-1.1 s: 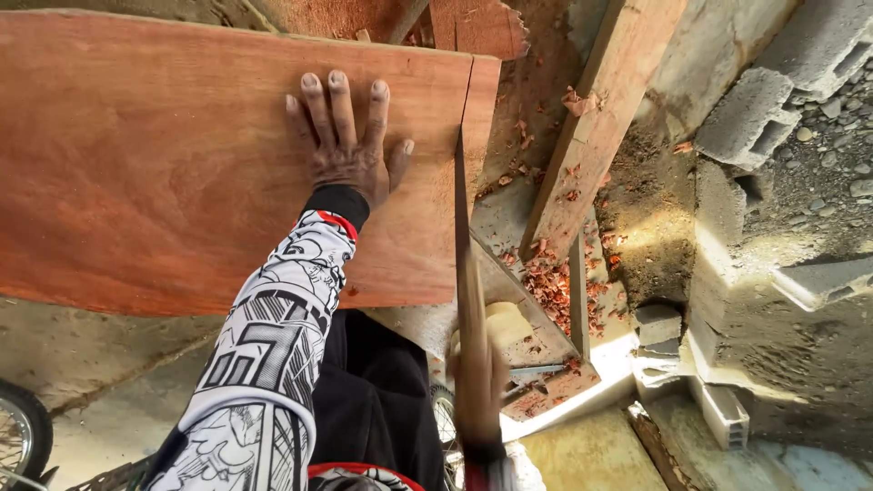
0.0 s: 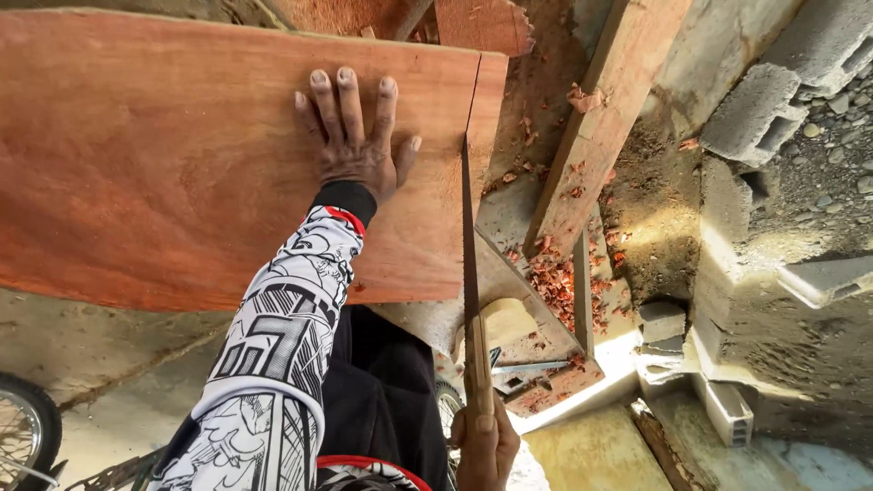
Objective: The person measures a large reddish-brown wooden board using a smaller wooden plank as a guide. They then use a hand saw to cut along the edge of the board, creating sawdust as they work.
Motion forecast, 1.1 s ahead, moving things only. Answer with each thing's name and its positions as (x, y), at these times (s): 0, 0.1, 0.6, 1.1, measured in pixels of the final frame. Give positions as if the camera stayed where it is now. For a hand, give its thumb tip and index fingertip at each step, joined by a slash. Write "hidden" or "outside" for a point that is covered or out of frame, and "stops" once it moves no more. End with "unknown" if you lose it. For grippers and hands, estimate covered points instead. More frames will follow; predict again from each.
hand saw with wooden handle: (472, 286) (472, 252) (474, 273) (469, 286)
right hand: (490, 381)/(464, 373) (487, 326)/(465, 332) (487, 354)/(470, 341) (481, 316)/(464, 310)

